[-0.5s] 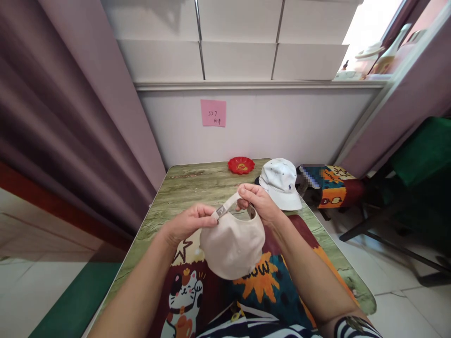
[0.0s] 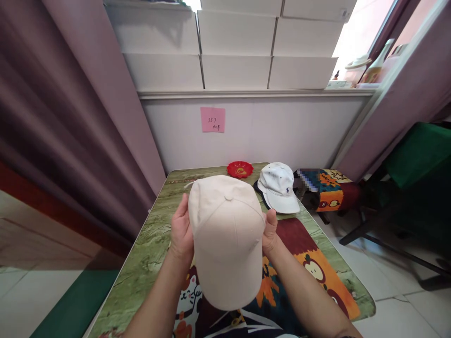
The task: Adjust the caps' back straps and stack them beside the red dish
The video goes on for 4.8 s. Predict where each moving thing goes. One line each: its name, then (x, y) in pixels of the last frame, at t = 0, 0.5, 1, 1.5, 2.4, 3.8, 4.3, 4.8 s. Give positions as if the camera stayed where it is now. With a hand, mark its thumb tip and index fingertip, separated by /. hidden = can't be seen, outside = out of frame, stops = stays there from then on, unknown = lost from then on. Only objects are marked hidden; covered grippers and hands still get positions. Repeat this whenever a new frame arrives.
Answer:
beige baseball cap: (227, 235) (228, 233) (228, 252) (208, 228) (218, 204) (224, 235) (217, 240) (210, 246)
left hand: (188, 196)/(209, 187) (194, 211)/(219, 198) (165, 229)/(213, 208) (184, 219)/(198, 206) (199, 203)/(213, 193) (191, 213)/(202, 208) unknown

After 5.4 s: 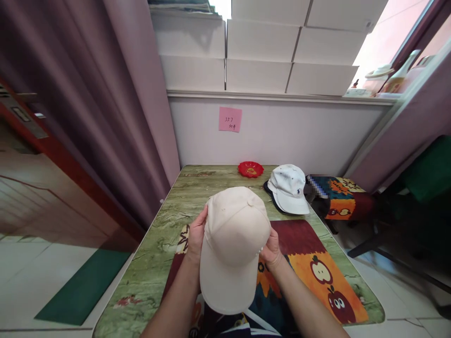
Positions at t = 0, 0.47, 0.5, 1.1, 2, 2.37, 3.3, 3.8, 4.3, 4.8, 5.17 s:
beige baseball cap: (233, 244) (237, 245) (235, 244) (257, 181) (292, 178) (290, 184) (283, 181) (284, 181) (285, 181) (287, 184) (287, 184)
left hand: (212, 208)/(223, 197) (214, 220)/(234, 209) (212, 218)/(231, 207) (238, 234)/(241, 231) (241, 244)/(243, 243) (241, 244)/(243, 243) (237, 245)/(241, 246) (238, 244)/(242, 246) (239, 245)/(243, 247) (240, 242)/(242, 246) (232, 224)/(235, 227)
right hand: (260, 220)/(247, 220) (262, 222)/(246, 223) (262, 224)/(246, 226) (283, 193)/(281, 188) (307, 191)/(304, 191) (305, 199)/(304, 201) (278, 193)/(302, 186) (279, 194)/(304, 189) (277, 194)/(304, 189) (262, 217)/(265, 205) (237, 224)/(236, 227)

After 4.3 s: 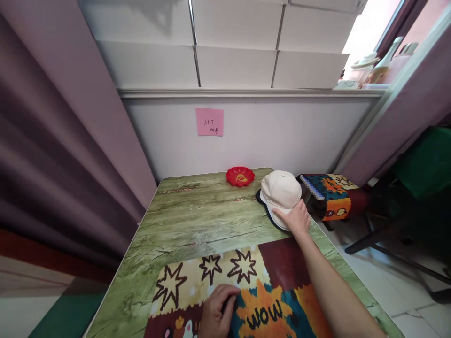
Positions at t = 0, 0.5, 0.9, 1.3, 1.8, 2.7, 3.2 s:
left hand: (235, 298)/(240, 297) (237, 294)/(239, 297) (224, 264)/(229, 266) (224, 259)/(227, 261) (220, 214)/(206, 178) (221, 236)/(223, 227) (221, 286)/(223, 290)
right hand: (274, 209)/(303, 200) (260, 244)/(262, 226) (230, 259)/(230, 261) (230, 253)/(232, 260) (241, 205)/(248, 171) (243, 212)/(242, 196) (274, 179)/(289, 171)

